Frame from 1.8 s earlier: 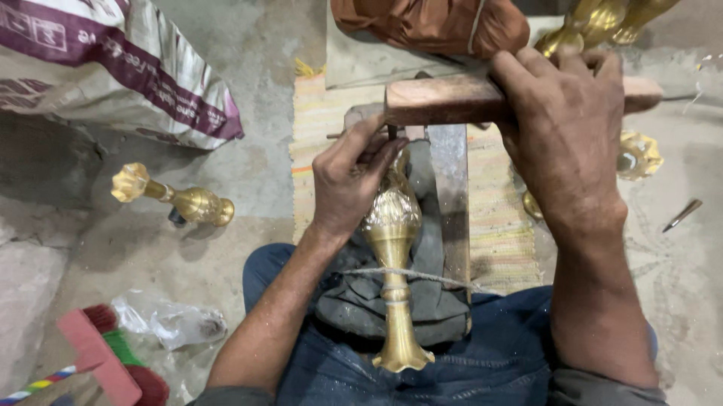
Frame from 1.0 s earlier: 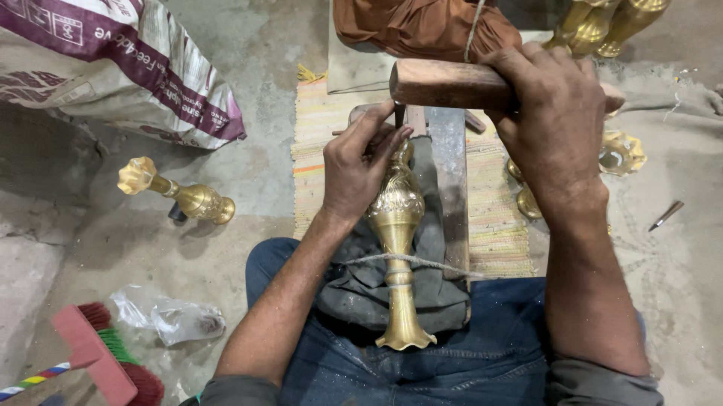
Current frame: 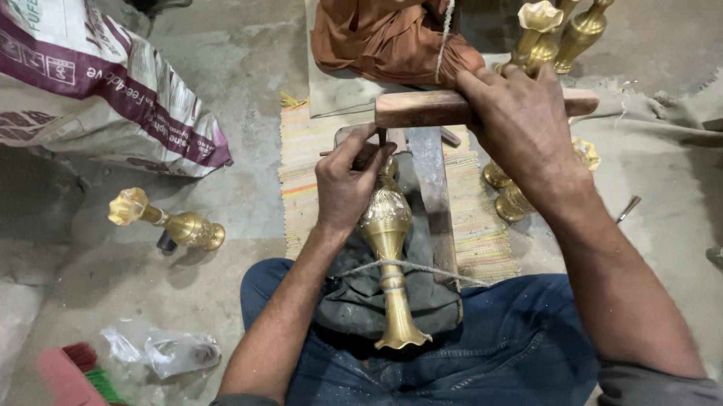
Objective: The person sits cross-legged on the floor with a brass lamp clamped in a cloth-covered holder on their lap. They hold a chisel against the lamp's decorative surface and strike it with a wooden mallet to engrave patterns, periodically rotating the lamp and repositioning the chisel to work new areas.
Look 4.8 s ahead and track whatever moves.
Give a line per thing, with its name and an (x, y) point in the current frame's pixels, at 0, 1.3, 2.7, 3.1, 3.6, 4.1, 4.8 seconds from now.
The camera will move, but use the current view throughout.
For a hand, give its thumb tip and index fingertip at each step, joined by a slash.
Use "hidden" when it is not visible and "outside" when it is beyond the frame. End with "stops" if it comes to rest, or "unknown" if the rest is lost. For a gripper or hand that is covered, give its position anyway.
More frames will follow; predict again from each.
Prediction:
wooden mallet bar: (486, 106) (487, 104) (483, 107) (475, 103) (495, 104) (469, 106) (471, 98)
right hand: (469, 108)/(473, 86) (470, 116)/(474, 92) (468, 122)/(475, 89) (470, 119)/(463, 81) (469, 114)/(474, 85) (462, 122)/(470, 93) (464, 115)/(469, 91)

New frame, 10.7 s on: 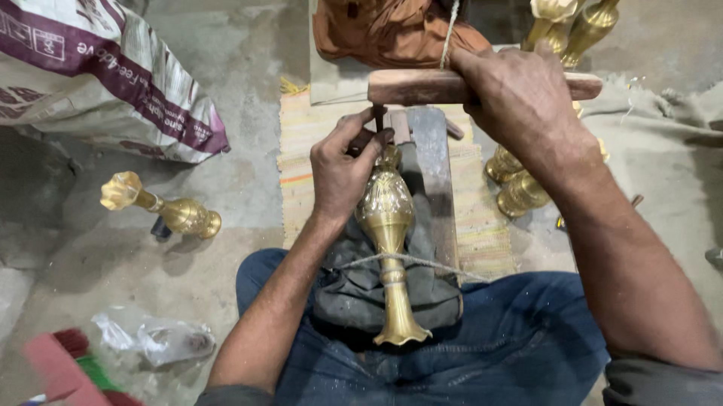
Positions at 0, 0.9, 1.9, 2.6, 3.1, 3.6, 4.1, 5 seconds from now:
wooden mallet bar: (483, 87) (475, 72) (481, 80) (483, 96) (480, 81) (477, 98) (412, 134) (409, 159)
dark metal chisel: (380, 123) (381, 117) (380, 116) (380, 118) (380, 113) (379, 121) (366, 116) (343, 263)
engraved brass vase-shaped lamp: (389, 237) (389, 237) (389, 237) (389, 237) (389, 237) (389, 237) (386, 236) (375, 245)
thin grey rope: (392, 256) (392, 256) (392, 256) (392, 256) (392, 256) (392, 256) (392, 256) (380, 268)
left hand: (387, 132)/(376, 103) (388, 133)/(378, 104) (393, 128)/(382, 98) (392, 129)/(384, 96) (393, 125)/(387, 91) (393, 128)/(389, 92) (388, 114)/(388, 80) (363, 275)/(357, 270)
right hand: (465, 84)/(463, 59) (470, 93)/(473, 68) (467, 107)/(480, 84) (469, 106)/(477, 85) (468, 100)/(476, 78) (461, 105)/(466, 77) (383, 141)/(386, 135) (372, 151)/(385, 165)

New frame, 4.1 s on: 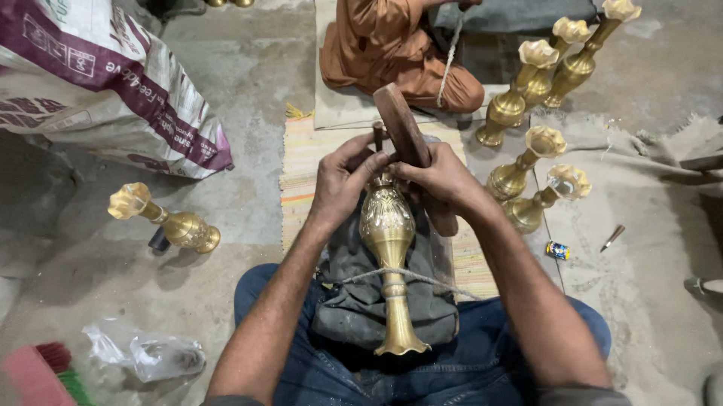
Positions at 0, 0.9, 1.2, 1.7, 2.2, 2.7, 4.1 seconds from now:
wooden mallet bar: (416, 160) (412, 183) (413, 195) (416, 193) (416, 195) (420, 190) (490, 137)
dark metal chisel: (378, 142) (348, 278) (332, 270) (310, 259) (305, 264) (338, 185) (404, 167)
engraved brass vase-shaped lamp: (390, 253) (380, 261) (377, 273) (378, 272) (379, 275) (385, 269) (390, 270)
thin grey rope: (393, 271) (387, 281) (387, 217) (382, 207) (385, 212) (415, 224) (415, 224)
left hand: (399, 141)/(398, 112) (367, 290)/(360, 285) (368, 209)/(361, 199) (326, 262)/(320, 246) (324, 266)/(314, 252) (350, 190)/(347, 173) (405, 181)/(400, 157)
right hand: (389, 165)/(391, 160) (379, 174)/(389, 188) (375, 181)/(384, 196) (379, 182)/(389, 195) (384, 185)/(390, 199) (391, 183)/(400, 198) (475, 145)/(483, 118)

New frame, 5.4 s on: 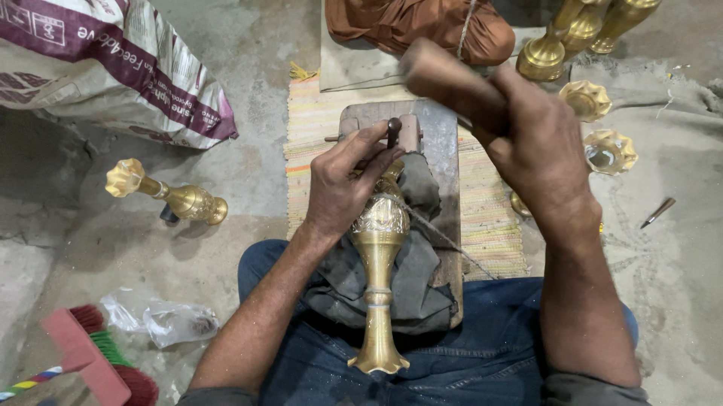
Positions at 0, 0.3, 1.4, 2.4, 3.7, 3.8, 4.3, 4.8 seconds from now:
wooden mallet bar: (497, 111) (507, 120) (502, 105) (496, 105) (497, 116) (492, 112) (504, 98) (503, 97)
right hand: (480, 123)/(489, 90) (485, 129)/(494, 91) (484, 121)/(497, 91) (490, 119)/(497, 93) (483, 129)/(488, 103) (480, 124)/(486, 101) (474, 110)/(485, 87) (468, 116)/(480, 87)

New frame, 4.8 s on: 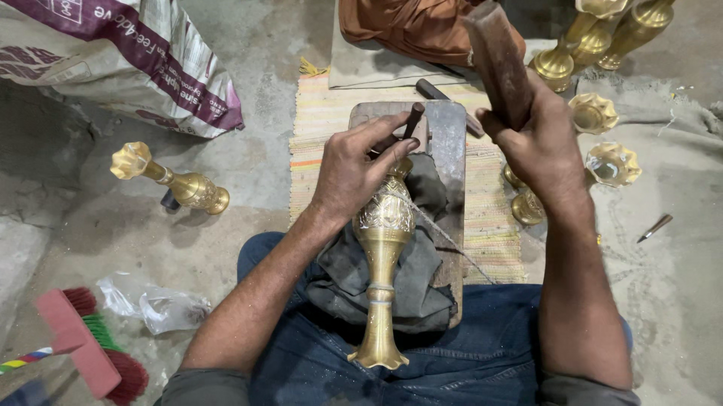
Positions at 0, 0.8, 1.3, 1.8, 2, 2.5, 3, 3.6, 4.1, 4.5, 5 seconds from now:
wooden mallet bar: (517, 104) (498, 122) (503, 102) (494, 117) (490, 117) (501, 106) (500, 109) (499, 116) (502, 104) (498, 105) (494, 121)
dark metal chisel: (410, 127) (410, 131) (412, 128) (412, 129) (411, 131) (413, 130) (396, 125) (400, 125) stops

